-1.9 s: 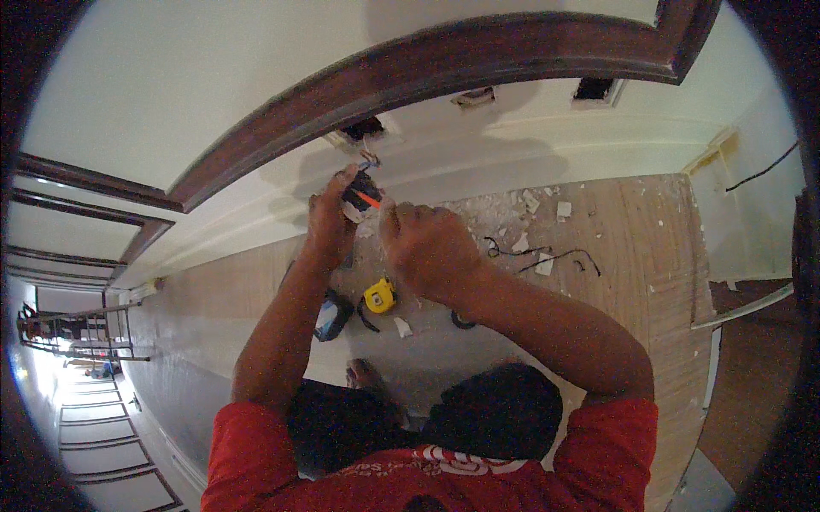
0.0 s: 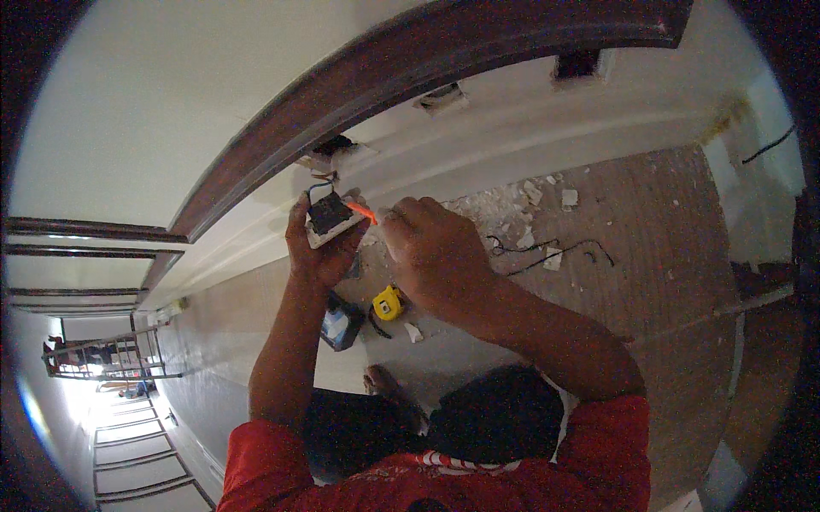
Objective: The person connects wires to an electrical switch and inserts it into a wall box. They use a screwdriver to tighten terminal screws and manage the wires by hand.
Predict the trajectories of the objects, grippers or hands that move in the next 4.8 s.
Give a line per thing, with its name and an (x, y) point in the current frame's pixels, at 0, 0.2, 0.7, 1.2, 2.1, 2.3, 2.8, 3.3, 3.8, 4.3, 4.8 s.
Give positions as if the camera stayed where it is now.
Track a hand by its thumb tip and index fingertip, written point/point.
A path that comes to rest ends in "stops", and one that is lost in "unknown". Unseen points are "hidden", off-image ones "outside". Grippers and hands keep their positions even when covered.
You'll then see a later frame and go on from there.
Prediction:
orange screwdriver: (369, 215) (357, 215) (350, 213) (345, 216) (346, 215) (346, 214) (348, 219) (361, 226) stops
left hand: (301, 199)/(337, 191) (299, 198)/(341, 191) (300, 197)/(340, 187) (305, 197)/(338, 192) (306, 194)/(334, 189) (308, 193)/(334, 188) (315, 197)/(337, 191) stops
right hand: (401, 248)/(389, 217) (390, 253)/(379, 222) (387, 252)/(375, 218) (383, 253)/(371, 221) (369, 224)/(382, 219) (368, 221)/(382, 216) (376, 214)/(388, 218) (382, 236)/(391, 217) (376, 232)/(393, 230) (376, 221)/(395, 232) (381, 224)/(396, 223)

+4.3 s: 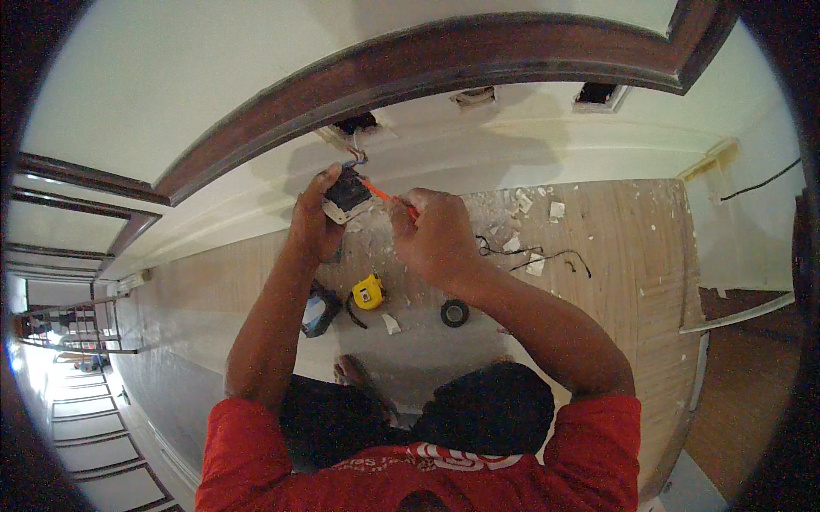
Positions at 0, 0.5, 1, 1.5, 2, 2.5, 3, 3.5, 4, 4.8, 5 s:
black and white electrical switch: (347, 195) (349, 191) (349, 195) (350, 194) (329, 170) (323, 177) (323, 167) (341, 165) (359, 180) (377, 167) (386, 165)
orange screwdriver: (388, 200) (391, 204) (476, 227) (525, 291) (513, 311) stops
bunch of colored electrical wires: (355, 156) (355, 156) (355, 156) (355, 156) (355, 156) (343, 152) (334, 143) (335, 140) (336, 150) stops
left hand: (329, 169)/(349, 169) (330, 168)/(349, 167) (288, 180)/(343, 167) (326, 202)/(349, 180) (312, 175)/(319, 149) (337, 198)/(297, 153) (345, 188)/(291, 150) (373, 178)/(303, 158) (390, 193)/(318, 172) (339, 178)/(331, 162) (351, 162)/(345, 150)
right hand: (393, 202)/(407, 216) (395, 206)/(407, 208) (487, 241)/(491, 228) (531, 289)/(539, 283) (416, 157)/(411, 142) (376, 159)/(371, 141) (374, 150)/(363, 135) (377, 142)/(369, 134) (425, 191)/(422, 164) (416, 176)/(418, 168) (428, 173)/(429, 162)

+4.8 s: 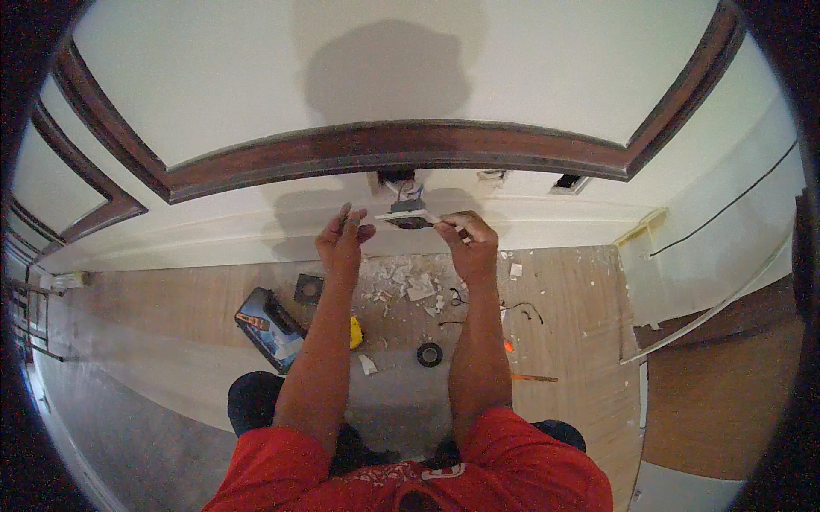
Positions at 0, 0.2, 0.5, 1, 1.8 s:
black and white electrical switch: (407, 215) (415, 215) (423, 218) (407, 213) (395, 203)
left hand: (361, 219)/(352, 204) (373, 208)/(370, 196) (396, 207)/(396, 192) (378, 205)/(391, 188) (369, 222)/(361, 197)
right hand: (439, 228)/(441, 221) (449, 226)/(450, 218) (452, 228)/(453, 219) (440, 223)/(441, 218) (420, 214)/(422, 207)

